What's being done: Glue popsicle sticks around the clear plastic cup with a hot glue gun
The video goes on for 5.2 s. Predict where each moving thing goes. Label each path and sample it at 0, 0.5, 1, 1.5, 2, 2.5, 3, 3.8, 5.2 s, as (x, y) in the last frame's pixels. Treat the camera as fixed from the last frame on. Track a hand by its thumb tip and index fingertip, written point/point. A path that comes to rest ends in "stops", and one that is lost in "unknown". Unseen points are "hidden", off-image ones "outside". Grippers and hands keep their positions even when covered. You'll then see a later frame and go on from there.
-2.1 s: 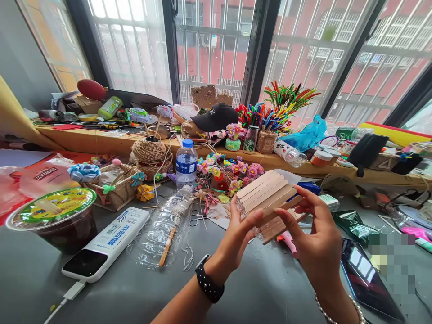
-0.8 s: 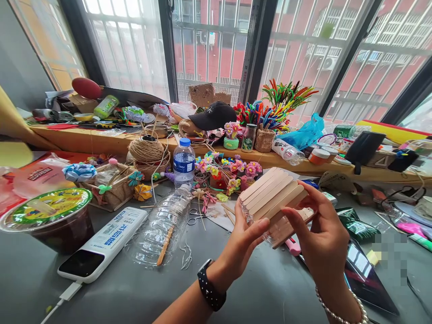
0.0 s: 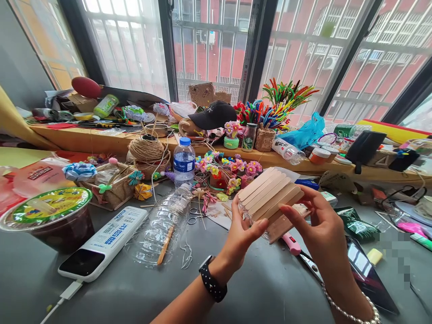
clear plastic cup covered with popsicle sticks: (271, 203) (261, 199) (230, 208) (220, 217) (215, 218) stops
wooden popsicle stick: hidden hidden hidden (248, 221) (261, 254) (250, 262) (244, 260) (241, 253) (241, 255)
pink hot glue gun: (291, 242) (291, 242) (291, 242) (291, 242) (291, 242) (278, 226) (276, 224) (277, 238) (271, 241)
left hand: (268, 220)/(242, 188) (254, 225)/(235, 178) (227, 232)/(237, 226) (213, 217)/(215, 223) (252, 266)/(256, 249) (238, 265)/(244, 261) (233, 264)/(238, 257) (230, 259)/(234, 257) (235, 262)/(231, 261)
right hand: (283, 206)/(288, 189) (274, 209)/(268, 207) (222, 236)/(221, 234) (249, 221)/(246, 223) (263, 255)/(259, 252) (274, 230)/(277, 229) (276, 228)/(282, 226) (276, 247)/(285, 249) (277, 252)/(279, 246)

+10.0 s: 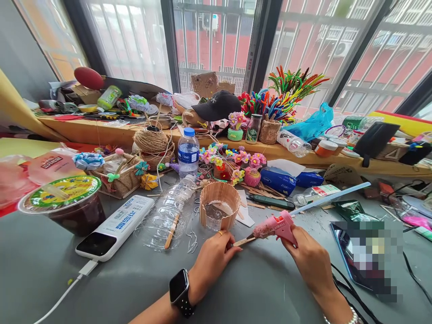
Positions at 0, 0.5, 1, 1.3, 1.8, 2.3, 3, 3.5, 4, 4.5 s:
pink hot glue gun: (279, 226) (278, 226) (278, 226) (287, 224) (287, 218) (287, 218) (288, 213) (289, 215) (290, 213) (284, 215)
left hand: (238, 248)/(234, 248) (238, 248)/(234, 248) (237, 246)/(234, 248) (235, 246)/(234, 248) (245, 254)/(243, 252) (311, 270)/(318, 293) (296, 252)/(295, 270) (299, 260)/(301, 276) (293, 255)/(299, 268) (284, 245)/(290, 250)
right hand: (284, 236)/(286, 231) (284, 238)/(286, 230) (285, 237)/(286, 231) (287, 234)/(296, 231) (295, 229)/(294, 221) (296, 228)/(297, 222) (296, 226)/(294, 212) (295, 227)/(295, 214) (297, 227)/(297, 214) (293, 226)/(294, 213)

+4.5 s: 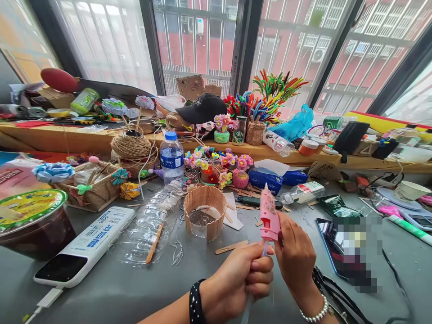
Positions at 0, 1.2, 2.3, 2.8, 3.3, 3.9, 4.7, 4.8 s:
pink hot glue gun: (269, 216) (268, 218) (271, 230) (265, 233) stops
left hand: (269, 248)/(274, 253) (272, 247)/(271, 255) (220, 260)/(220, 250) (218, 257)/(219, 250) stops
right hand: (279, 227)/(279, 214) (275, 231)/(275, 216) (273, 242)/(280, 251) (267, 244)/(275, 252) (267, 244)/(274, 249) (266, 246)/(273, 245) (272, 246)/(274, 243) (272, 246)/(273, 243)

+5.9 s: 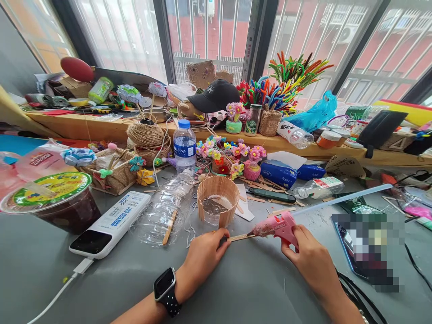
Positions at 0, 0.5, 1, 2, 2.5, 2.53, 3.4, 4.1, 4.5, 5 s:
right hand: (288, 237)/(287, 234) (289, 236)/(288, 233) (291, 237)/(290, 233) (295, 236)/(293, 233) (297, 237)/(294, 233) (296, 237)/(294, 233) (297, 237)/(296, 234) stops

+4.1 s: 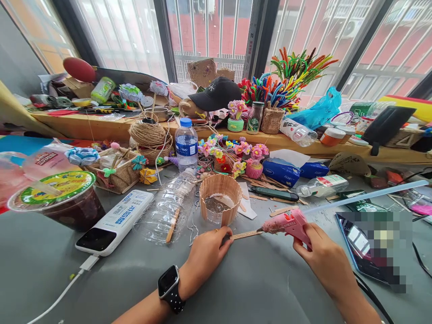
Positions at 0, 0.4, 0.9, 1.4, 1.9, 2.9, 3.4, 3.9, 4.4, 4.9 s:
pink hot glue gun: (289, 223) (290, 223) (291, 223) (290, 223) (290, 224) (294, 224) (294, 224) (295, 223) (304, 216) (297, 215)
right hand: (301, 237)/(298, 232) (300, 237)/(299, 233) (302, 236)/(301, 233) (300, 237)/(298, 231) (301, 237)/(299, 232) (305, 237)/(303, 233) (306, 238)/(303, 233) (307, 237)/(303, 231) (296, 228)/(310, 232) (297, 222)/(299, 229)

